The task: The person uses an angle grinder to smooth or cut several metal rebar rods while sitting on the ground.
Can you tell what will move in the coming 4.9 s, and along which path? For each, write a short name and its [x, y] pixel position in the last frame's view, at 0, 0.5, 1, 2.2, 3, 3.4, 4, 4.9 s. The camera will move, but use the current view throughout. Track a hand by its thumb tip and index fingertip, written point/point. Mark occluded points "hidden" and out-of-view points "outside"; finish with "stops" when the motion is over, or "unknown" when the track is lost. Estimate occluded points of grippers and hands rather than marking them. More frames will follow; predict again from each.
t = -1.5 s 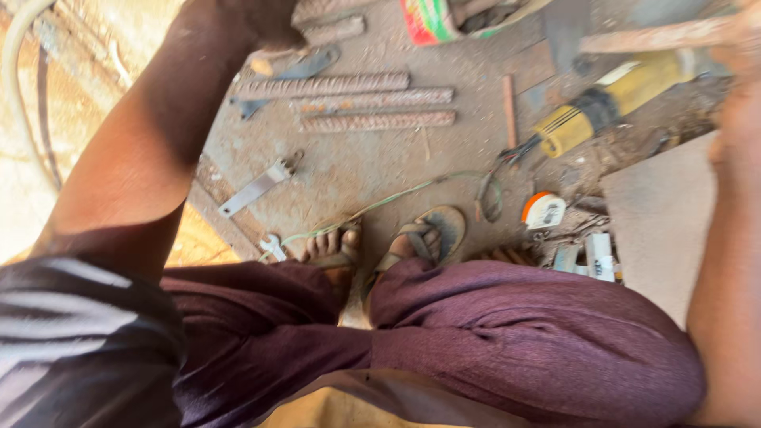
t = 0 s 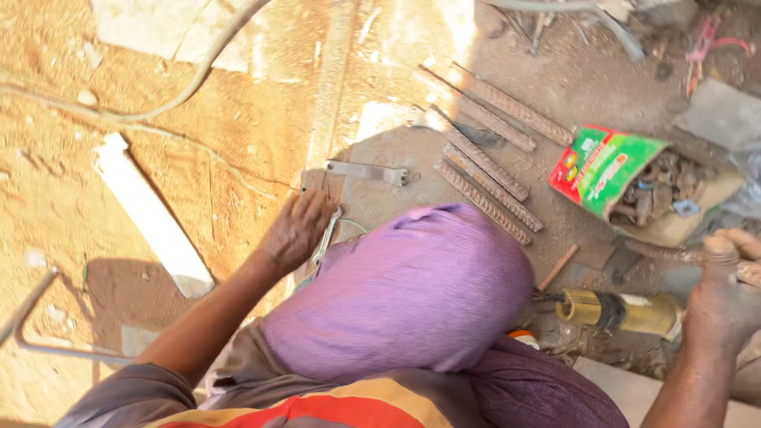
long rusty rebar rod: [702, 259] [736, 243] [690, 235] hidden [653, 305] [641, 292] [641, 274] [609, 308]
shorter rusty rebar rod: [482, 202] [482, 202] [482, 202] [471, 209] [534, 264] [634, 257] [644, 255] [596, 295]
left hand: [318, 229]/[327, 204] [328, 273]/[332, 244] [310, 252]/[323, 235] [472, 216]/[482, 199] [531, 266]/[521, 260] [642, 259]/[638, 242] [632, 258]/[637, 245] [629, 283]/[633, 280]
right hand: [715, 242]/[713, 238] [696, 234]/[735, 228] [655, 240]/[672, 237] unknown

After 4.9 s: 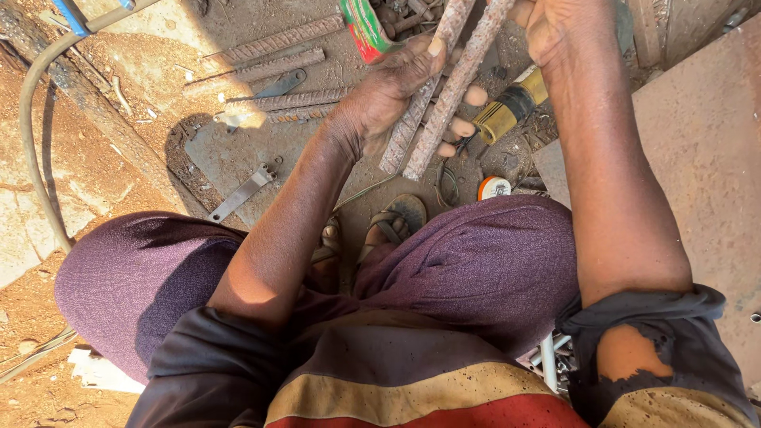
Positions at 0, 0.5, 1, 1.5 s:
long rusty rebar rod: [460, 81] [457, 83] [452, 64] outside
shorter rusty rebar rod: [428, 81] [430, 81] [433, 58] outside
left hand: [435, 46]/[461, 43] [446, 48]/[461, 38] [457, 89]/[449, 49] [367, 6]/outside

